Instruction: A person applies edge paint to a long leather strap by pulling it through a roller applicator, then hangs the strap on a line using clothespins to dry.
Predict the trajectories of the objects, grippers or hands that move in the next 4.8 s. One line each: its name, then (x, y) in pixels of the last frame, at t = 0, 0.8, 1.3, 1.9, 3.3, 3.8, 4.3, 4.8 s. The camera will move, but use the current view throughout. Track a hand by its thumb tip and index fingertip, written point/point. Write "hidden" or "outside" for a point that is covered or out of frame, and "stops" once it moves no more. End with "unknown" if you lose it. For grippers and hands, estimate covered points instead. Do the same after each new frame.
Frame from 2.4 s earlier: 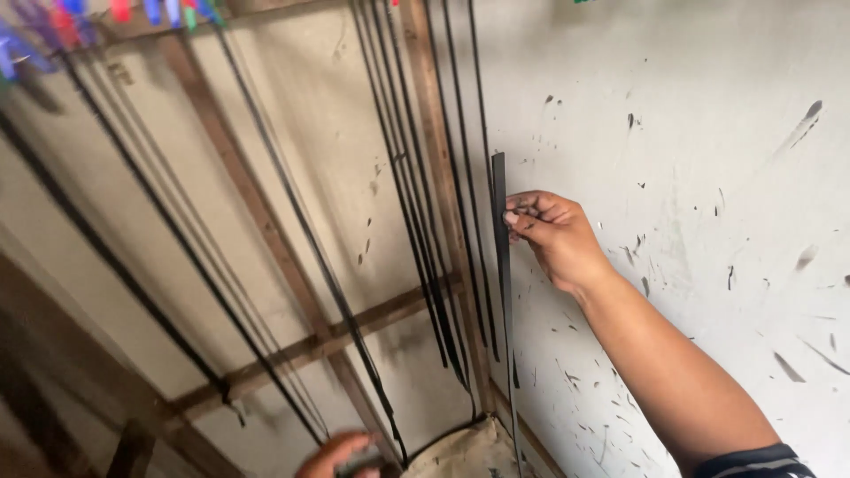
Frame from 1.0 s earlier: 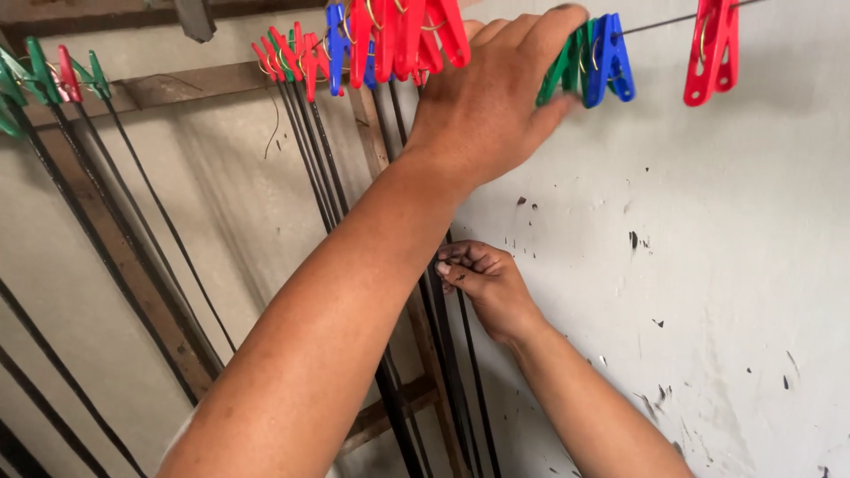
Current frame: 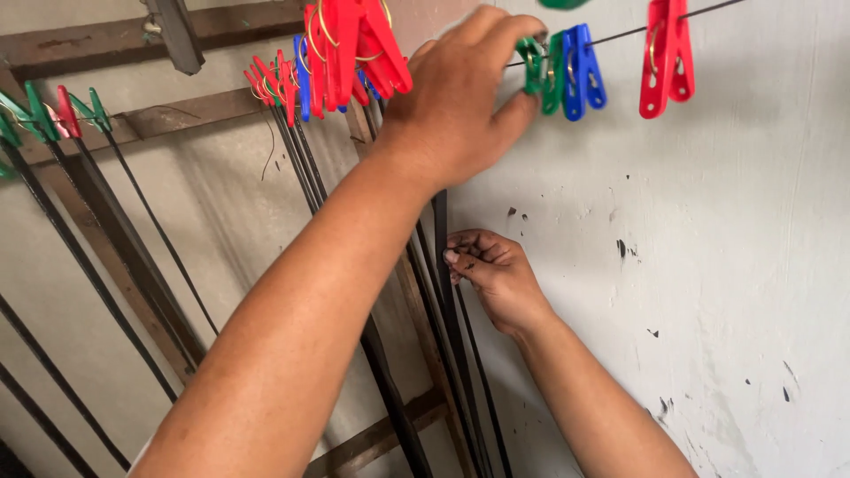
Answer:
black leather strap: (456, 332) (462, 329) (463, 327) (460, 331) (462, 330) (494, 308) (492, 298) (498, 301)
green clothespin: (531, 64) (524, 64) (526, 88) (527, 64) (525, 61) (473, 70) (475, 78) (475, 85)
left hand: (529, 96)/(539, 37) (534, 76)/(547, 44) (520, 90)/(546, 27) (547, 89)/(537, 48) (514, 27)/(506, 35) (460, 49)/(476, 33) (462, 52)/(485, 37) (464, 59)/(484, 44)
right hand: (449, 256)/(446, 244) (450, 253)/(448, 241) (455, 254)/(451, 242) (452, 259)/(448, 247) (455, 256)/(450, 243) (480, 221)/(477, 207) (476, 205)/(468, 193) (480, 200)/(469, 186)

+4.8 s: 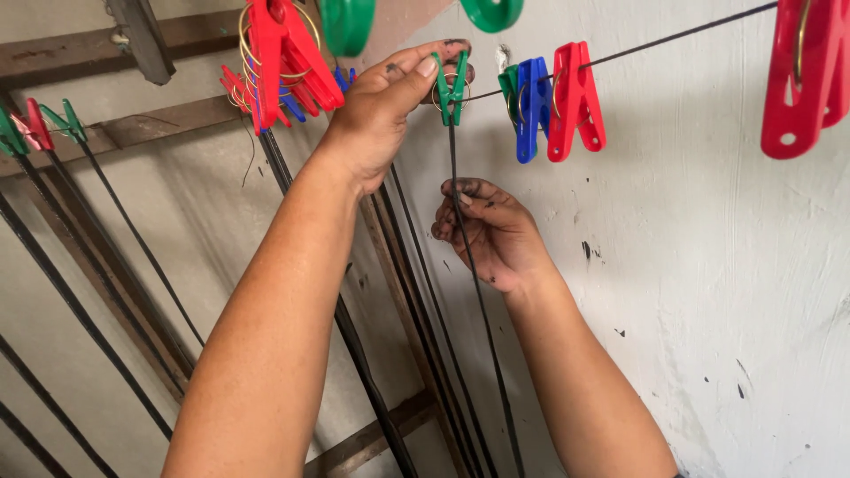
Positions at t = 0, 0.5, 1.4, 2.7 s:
black leather strap: (481, 303) (479, 305) (439, 292) (462, 300)
green clothespin: (450, 89) (461, 88) (383, 90) hidden
left hand: (437, 63)/(459, 48) (456, 61)/(470, 51) (377, 72)/(380, 67) (382, 103)/(363, 126)
right hand: (460, 202)/(450, 189) (457, 199)/(449, 187) (479, 301)/(449, 315) (515, 357)/(474, 381)

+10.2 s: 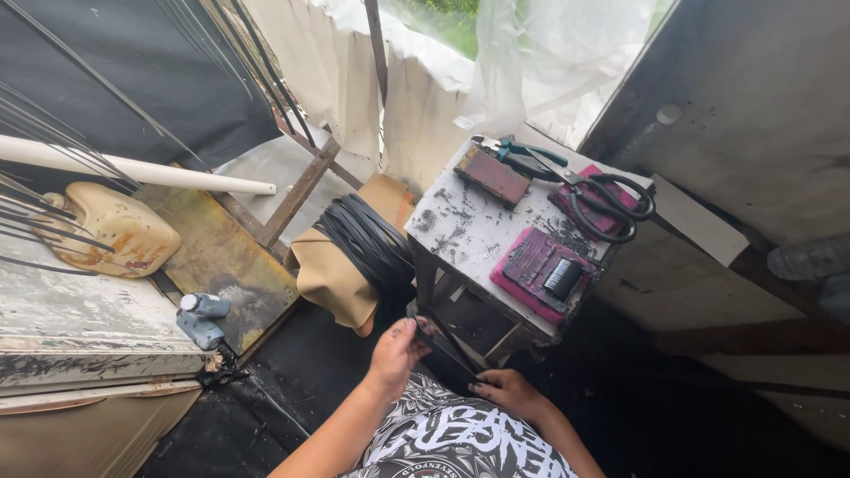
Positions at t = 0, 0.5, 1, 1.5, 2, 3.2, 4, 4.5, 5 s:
black leather strap: (449, 348) (416, 311) (434, 315) (384, 334) (491, 378) (539, 271) (543, 253) (544, 258) (571, 276)
left hand: (414, 322)/(427, 324) (345, 234)/(359, 233) (379, 234)/(398, 236) (190, 218)/(199, 219) (473, 371)/(490, 358) (413, 216)/(424, 207) (441, 184)/(447, 181) (439, 193)/(445, 192) (469, 215)/(476, 216)
right hand: (475, 391)/(468, 389) (505, 449)/(498, 441) (517, 474)/(513, 475) (561, 438)/(560, 419) (507, 388)/(512, 389) (561, 286)/(555, 278) (565, 266)/(557, 263) (569, 267)/(561, 266) (610, 296)/(600, 296)

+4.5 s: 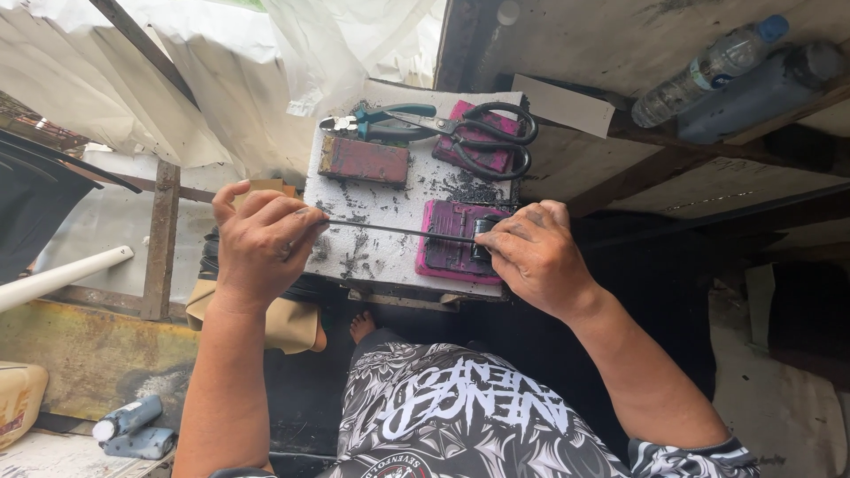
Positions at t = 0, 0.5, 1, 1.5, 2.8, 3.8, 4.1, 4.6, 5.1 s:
black leather strap: (462, 240) (496, 245) (538, 254) (568, 258) (507, 251) (528, 256) (551, 262) (566, 272) (516, 264)
left hand: (317, 219)/(324, 216) (365, 228)/(372, 228) (418, 234)/(424, 236) (469, 240)/(469, 245) (411, 243)/(416, 230) (420, 238)/(422, 240) (456, 246)/(458, 247) (488, 253)/(488, 251) (476, 254)/(478, 249)
right hand: (491, 239)/(483, 243) (538, 247)/(531, 253) (592, 260)/(582, 260) (633, 268)/(626, 268) (539, 251)/(523, 248) (572, 262)/(553, 261) (609, 272)/(589, 269) (619, 274)/(603, 269) (548, 265)/(529, 257)

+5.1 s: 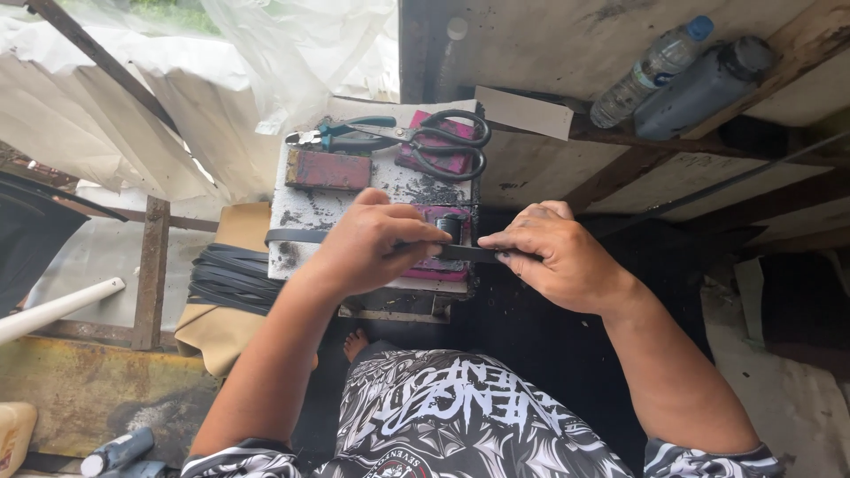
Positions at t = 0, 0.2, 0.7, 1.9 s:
black leather strap: (475, 254) (459, 243) (441, 240) (529, 259)
left hand: (436, 246)/(437, 241) (363, 244)/(366, 232) (335, 231)/(340, 230) (447, 240)/(447, 240)
right hand: (507, 253)/(488, 246) (498, 243)/(481, 241) (477, 246)/(456, 243) (583, 263)/(568, 259)

